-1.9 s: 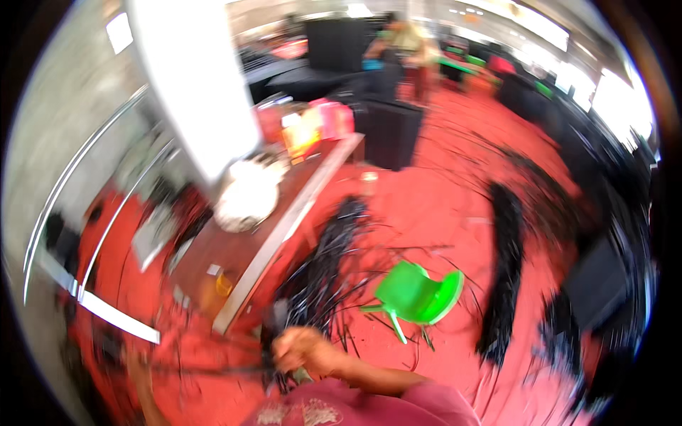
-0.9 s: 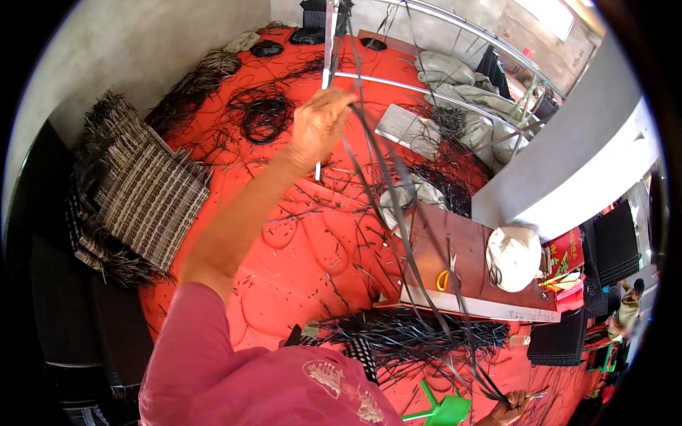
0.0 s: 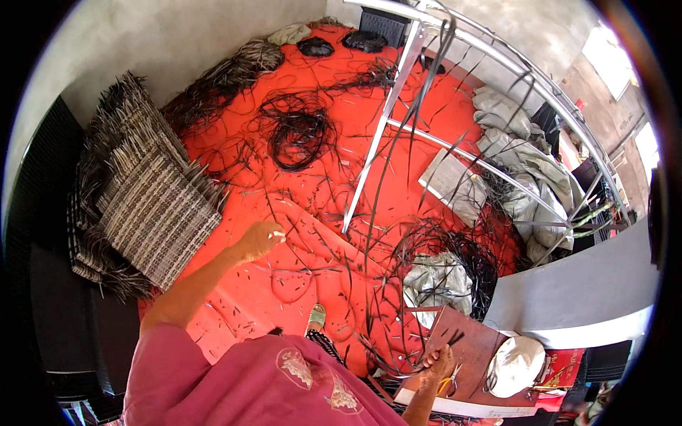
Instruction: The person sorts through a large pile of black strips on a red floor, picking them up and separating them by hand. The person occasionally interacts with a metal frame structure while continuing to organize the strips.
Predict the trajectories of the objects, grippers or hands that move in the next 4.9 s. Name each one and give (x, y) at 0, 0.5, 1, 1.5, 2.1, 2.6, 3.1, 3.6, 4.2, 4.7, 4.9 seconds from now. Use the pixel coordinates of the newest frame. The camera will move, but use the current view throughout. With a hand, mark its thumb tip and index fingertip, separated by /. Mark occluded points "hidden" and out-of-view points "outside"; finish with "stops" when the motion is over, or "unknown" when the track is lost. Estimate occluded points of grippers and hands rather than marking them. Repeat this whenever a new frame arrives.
bunch of long black plastic strips: (373, 229) (439, 189) (516, 184) (484, 199) (380, 71) (355, 36) (353, 42) (326, 39) (334, 34) (343, 48) (344, 53)
left hand: (282, 240)/(281, 237) (246, 238)/(244, 243) (310, 123)/(307, 128) (361, 102)/(364, 104) (365, 51)/(372, 52) (353, 38)/(363, 33) (352, 44)/(356, 41) (312, 36)/(326, 34) (327, 22)/(341, 26) (313, 22)/(322, 29) (315, 44)/(321, 50)
right hand: (448, 345)/(442, 352) (387, 311)/(387, 307) (334, 292)/(330, 300) (323, 240)/(315, 248) (307, 190)/(297, 195) (362, 40)/(363, 45) (376, 36)/(376, 41) (379, 35)/(374, 41) (336, 39)/(345, 40) (390, 63)/(391, 68) (381, 51)/(380, 57)

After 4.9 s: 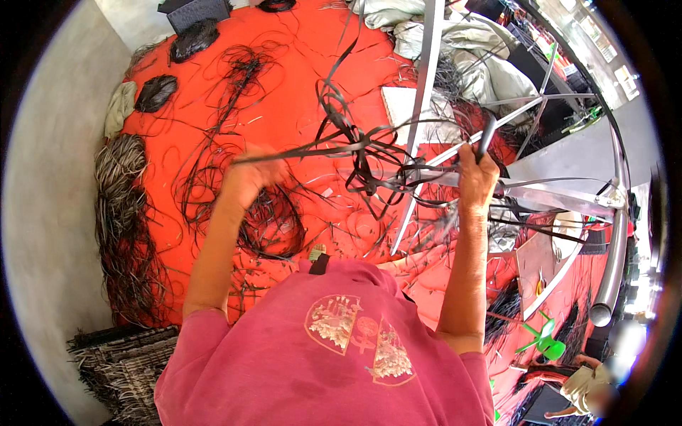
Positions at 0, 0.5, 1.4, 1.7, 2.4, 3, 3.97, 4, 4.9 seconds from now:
bunch of long black plastic strips: (368, 158) (361, 141) (343, 146) (336, 145) (335, 162) (364, 187) (396, 157) (394, 155) (375, 194)
left hand: (260, 154)/(272, 150) (342, 135)/(356, 137) (301, 137)/(323, 140) (273, 130)/(288, 125) (254, 145)/(266, 148) (272, 158)/(286, 163) (359, 150)/(363, 150) (355, 146)/(358, 146) (351, 234)/(354, 229)
right hand: (465, 146)/(461, 153) (369, 242)/(376, 218) (438, 180)/(440, 180) (480, 189)/(475, 208) (471, 211)/(475, 200) (470, 211)/(466, 196) (469, 193)/(455, 180) (471, 193)/(458, 181) (368, 213)/(367, 227)

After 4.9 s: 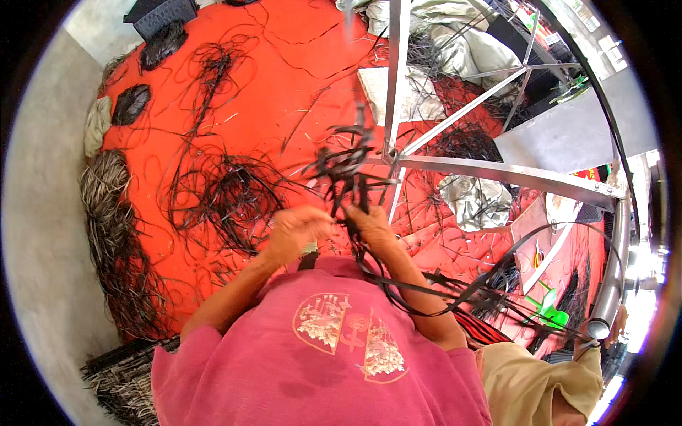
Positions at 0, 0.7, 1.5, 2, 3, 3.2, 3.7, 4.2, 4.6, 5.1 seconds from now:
bunch of long black plastic strips: (352, 186) (375, 148) (343, 238) (255, 162) (250, 197) (313, 200) (336, 189) (340, 236) (326, 250) (308, 206)
left hand: (329, 233)/(332, 227) (172, 176)/(175, 184) (335, 218)/(349, 204) (157, 142)/(171, 132) (191, 134)/(213, 134) (266, 132)/(290, 149) (269, 122)/(289, 147) (332, 236)/(336, 228) (321, 238)/(317, 238) (223, 126)/(228, 133)
right hand: (347, 207)/(347, 221) (443, 189)/(438, 193) (427, 214)/(422, 216) (435, 209)/(430, 209) (393, 157)/(385, 155) (350, 170)/(341, 164) (356, 211)/(356, 203) (366, 211)/(355, 224) (318, 272)/(325, 258) (428, 301)/(423, 304)

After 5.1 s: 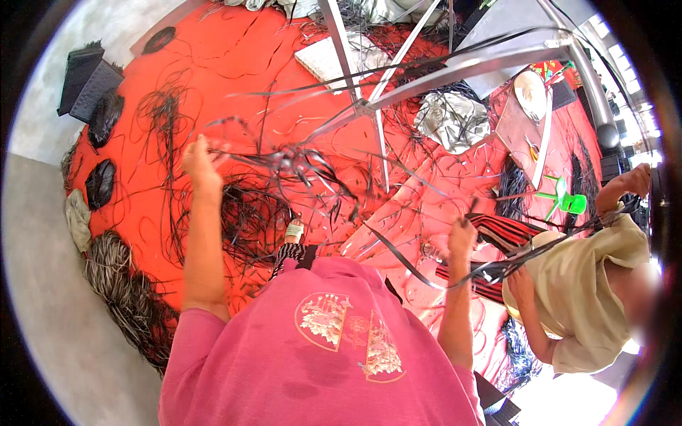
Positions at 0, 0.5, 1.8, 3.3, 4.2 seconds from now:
bunch of long black plastic strips: (309, 170) (252, 146) (381, 188) (222, 148) (313, 194)
left hand: (201, 136)/(208, 140) (213, 95)/(224, 101) (248, 117)/(254, 118) (130, 85)/(147, 71) (232, 292)/(233, 295)
right hand: (455, 215)/(451, 220) (451, 189)/(449, 176) (401, 189)/(405, 189) (401, 221)/(400, 230) (369, 163)/(359, 172)

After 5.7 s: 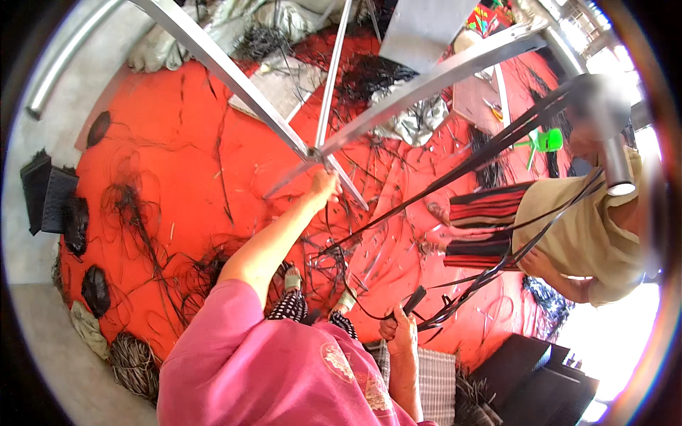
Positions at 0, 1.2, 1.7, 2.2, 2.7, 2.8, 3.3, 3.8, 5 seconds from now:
bunch of long black plastic strips: (373, 224) (304, 278) (373, 277) (326, 279) (249, 321) (237, 321) (311, 249) (394, 159) (436, 136)
left hand: (340, 173)/(339, 181) (278, 293)/(265, 273) (368, 266)/(368, 261) (108, 233)/(108, 231) (62, 316)/(63, 312) (58, 331)/(61, 327) (118, 327)/(120, 326) (232, 309)/(234, 307) (251, 308)/(252, 310)
right hand: (400, 304)/(391, 315) (351, 271)/(347, 295) (526, 316)/(476, 351) (576, 239)/(561, 261) (554, 248)/(552, 249) (558, 243)/(556, 244) (497, 223)/(490, 227) (566, 251)/(557, 248) (618, 298)/(612, 293)

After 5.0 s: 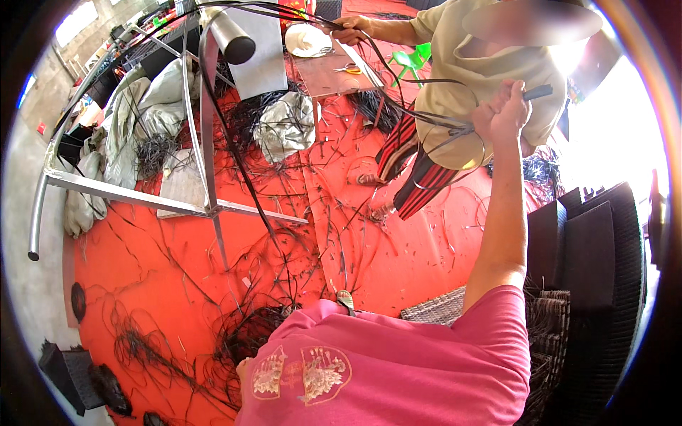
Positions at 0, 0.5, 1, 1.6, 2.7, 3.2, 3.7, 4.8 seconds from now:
bunch of long black plastic strips: (229, 138) (431, 138) (438, 187) (431, 162) (486, 131) (485, 108) (438, 142) (474, 110)
left hand: (256, 354)/(259, 356) (396, 198)/(399, 179) (330, 214)/(334, 208) (281, 252)/(290, 217) (486, 114)/(479, 117) (444, 62)/(461, 71) (269, 273)/(280, 275) (466, 61)/(466, 68)
right hand: (518, 80)/(507, 84) (549, 113)/(538, 116) (597, 123)/(590, 122) (589, 94)/(582, 91) (545, 58)/(541, 62) (532, 49)/(533, 56) (517, 29)/(516, 33) (495, 32)/(490, 35)

